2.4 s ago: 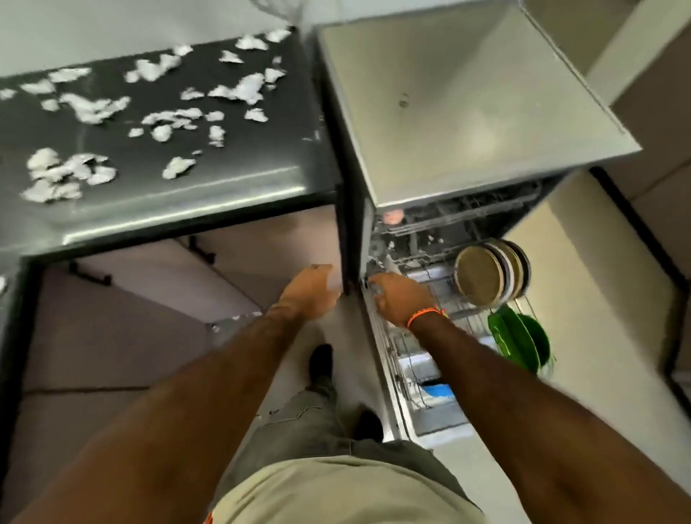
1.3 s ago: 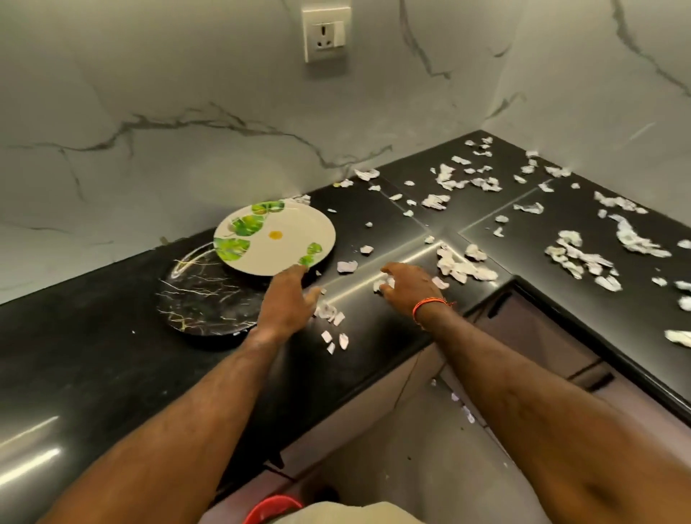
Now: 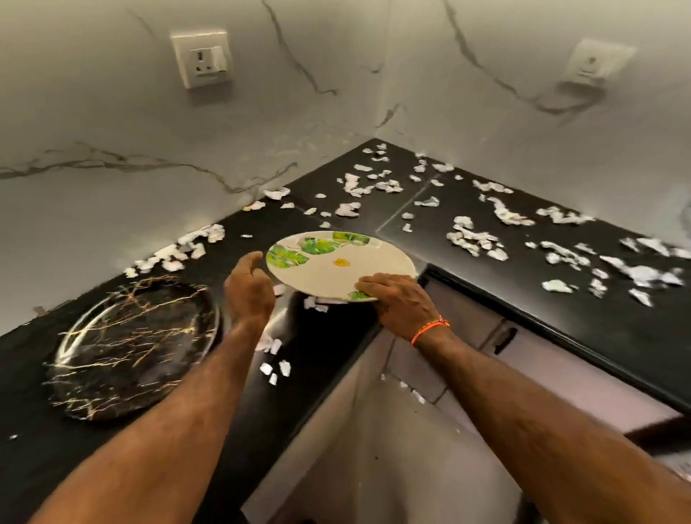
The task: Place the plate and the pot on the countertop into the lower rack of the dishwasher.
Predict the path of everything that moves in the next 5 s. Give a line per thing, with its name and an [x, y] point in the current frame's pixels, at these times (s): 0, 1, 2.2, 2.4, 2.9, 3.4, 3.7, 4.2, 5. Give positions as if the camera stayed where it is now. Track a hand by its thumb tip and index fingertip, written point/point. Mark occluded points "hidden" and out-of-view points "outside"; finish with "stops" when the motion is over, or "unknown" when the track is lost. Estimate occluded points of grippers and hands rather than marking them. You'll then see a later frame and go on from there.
white plate with green leaf pattern: [340, 265] outside outside outside outside outside outside outside hidden
left hand: [257, 270]/[263, 254] [668, 503]/[677, 495] outside outside outside outside outside outside outside/[666, 509]
right hand: [379, 303]/[360, 288] outside outside outside outside outside outside outside outside

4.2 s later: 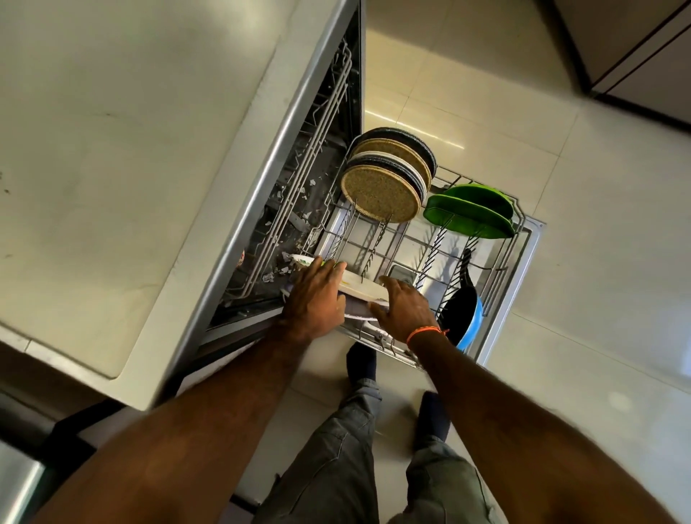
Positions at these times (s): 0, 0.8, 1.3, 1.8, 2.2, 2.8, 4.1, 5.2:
left hand: [343, 293]/[339, 255] outside outside outside outside outside unknown
right hand: [369, 304]/[383, 278] outside/[247, 504] outside outside outside outside outside outside

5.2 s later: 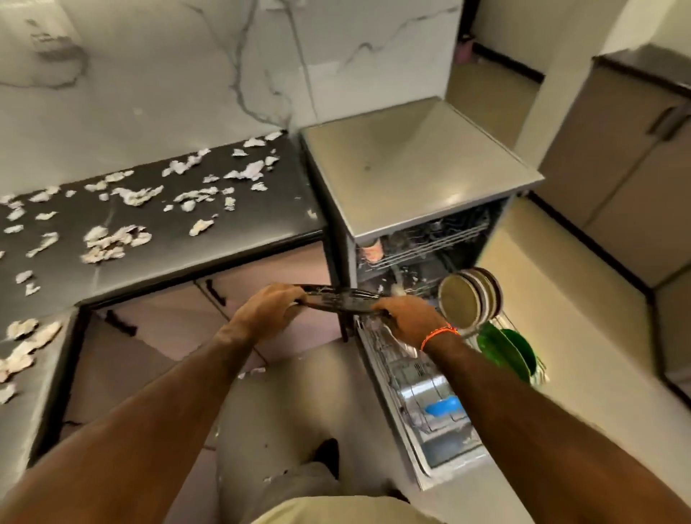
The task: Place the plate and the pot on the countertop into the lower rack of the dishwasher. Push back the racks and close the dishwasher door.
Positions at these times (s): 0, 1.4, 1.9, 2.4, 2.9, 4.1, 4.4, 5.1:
black plate with gold veins: [340, 300] [426, 303] [425, 308] stops
left hand: [301, 306]/[304, 306] [419, 287]/[419, 287] [414, 291]/[420, 293] [411, 290]/[424, 286] [423, 294]/[431, 281] [408, 354]/[385, 326] [436, 397]/[410, 360] [543, 420]/[512, 396]
right hand: [383, 317]/[375, 309] [442, 324]/[440, 319] [436, 328]/[434, 323] [435, 333]/[445, 317] [440, 321]/[451, 307] [460, 356]/[447, 324] [489, 383]/[469, 349] [596, 381]/[566, 359]

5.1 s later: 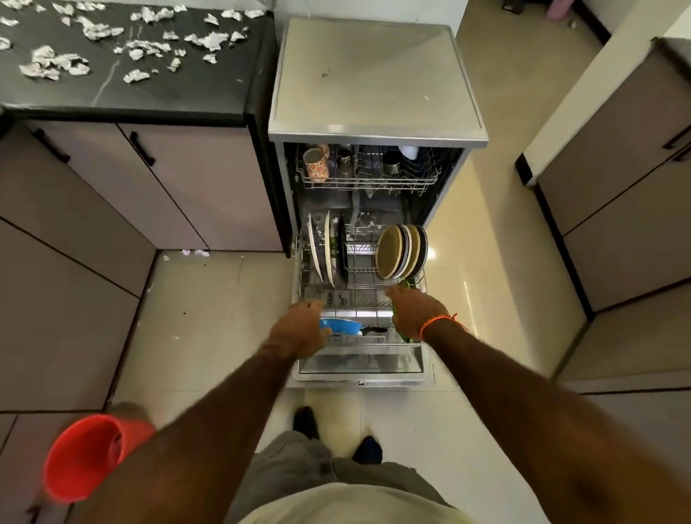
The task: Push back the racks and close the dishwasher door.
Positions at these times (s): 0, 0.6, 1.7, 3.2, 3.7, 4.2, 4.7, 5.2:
lower dishwasher wire rack: [362, 283] [362, 283] [360, 255] [363, 212] stops
steel dishwasher door: [362, 327] [362, 327] [362, 327] [362, 327] [362, 327] [362, 327] [359, 309] [359, 310]
left hand: [330, 329]/[323, 306] [347, 341]/[343, 316] [336, 294]/[343, 271] [335, 249]/[332, 223] [341, 267]/[336, 243] [346, 334]/[336, 310] [353, 395]/[345, 365] [351, 397]/[345, 365]
right hand: [397, 319]/[388, 296] [388, 336]/[383, 320] [382, 298]/[372, 292] [376, 220]/[374, 216] [377, 247]/[383, 233] [384, 325]/[383, 310] [389, 376]/[421, 375] [389, 376]/[386, 377]

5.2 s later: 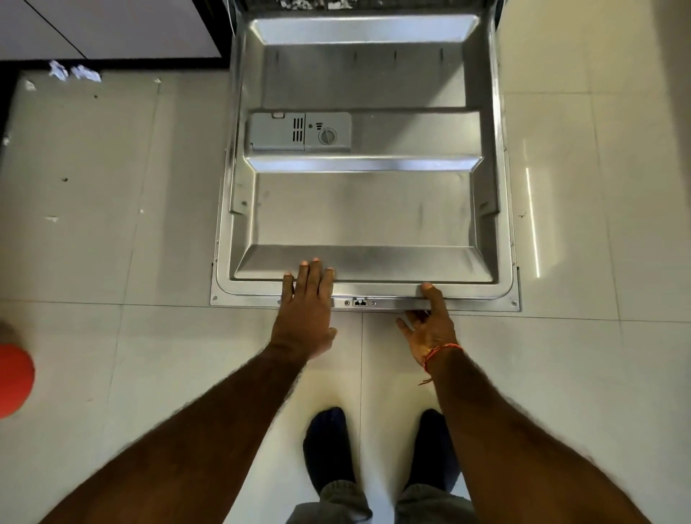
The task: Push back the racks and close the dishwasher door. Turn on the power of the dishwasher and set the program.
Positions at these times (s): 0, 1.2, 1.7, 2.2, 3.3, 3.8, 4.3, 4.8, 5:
steel dishwasher door: [365, 162] outside outside outside outside stops

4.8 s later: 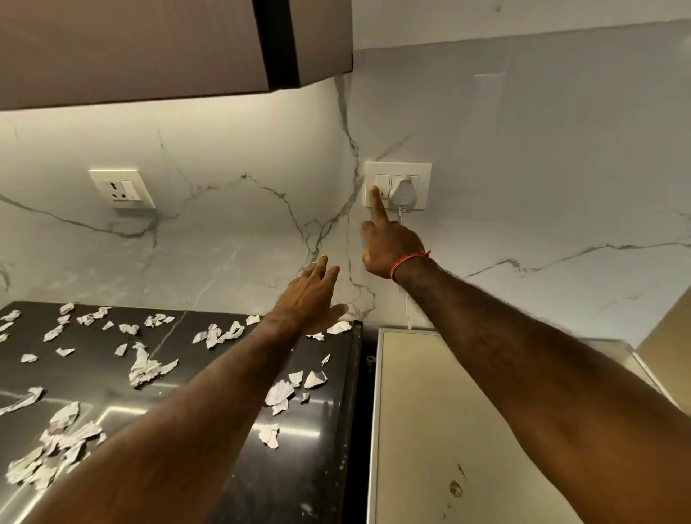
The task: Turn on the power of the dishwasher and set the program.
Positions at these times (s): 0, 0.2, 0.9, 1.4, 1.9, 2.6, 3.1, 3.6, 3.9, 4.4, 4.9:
left hand: [346, 305]/[335, 263] [344, 311]/[333, 269] [343, 332]/[332, 284] [375, 501]/[354, 431] outside outside outside outside outside outside outside
right hand: [370, 256]/[368, 236] [367, 259]/[367, 235] [361, 285]/[372, 244] [443, 474]/[432, 418] outside outside outside outside outside outside outside

